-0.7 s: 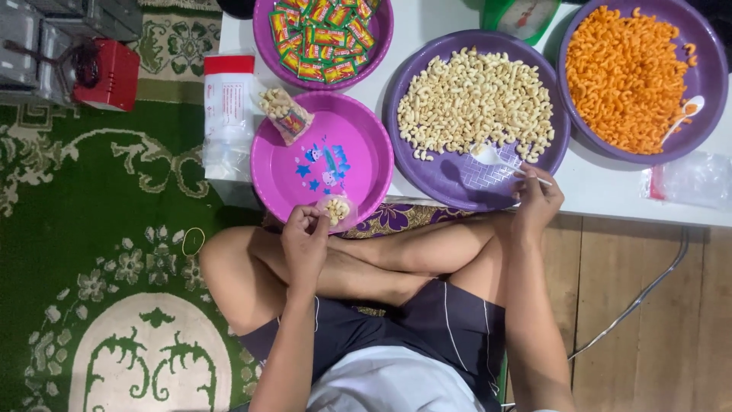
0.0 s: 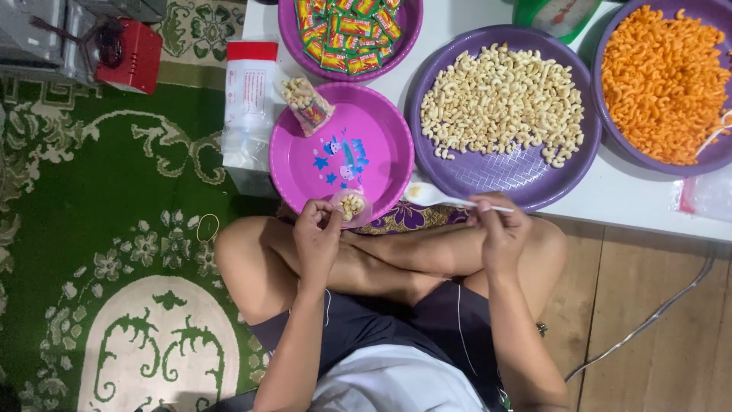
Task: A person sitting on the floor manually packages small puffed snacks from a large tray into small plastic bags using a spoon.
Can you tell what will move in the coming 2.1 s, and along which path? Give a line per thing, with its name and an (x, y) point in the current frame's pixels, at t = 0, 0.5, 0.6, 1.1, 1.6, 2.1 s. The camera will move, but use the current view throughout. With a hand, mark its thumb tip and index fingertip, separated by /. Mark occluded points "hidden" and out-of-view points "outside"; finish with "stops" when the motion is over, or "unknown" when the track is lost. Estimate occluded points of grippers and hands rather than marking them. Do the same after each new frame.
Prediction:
white plastic spoon: (448, 200) (367, 212) stops
right hand: (482, 201)/(473, 198) (377, 220)/(369, 216) stops

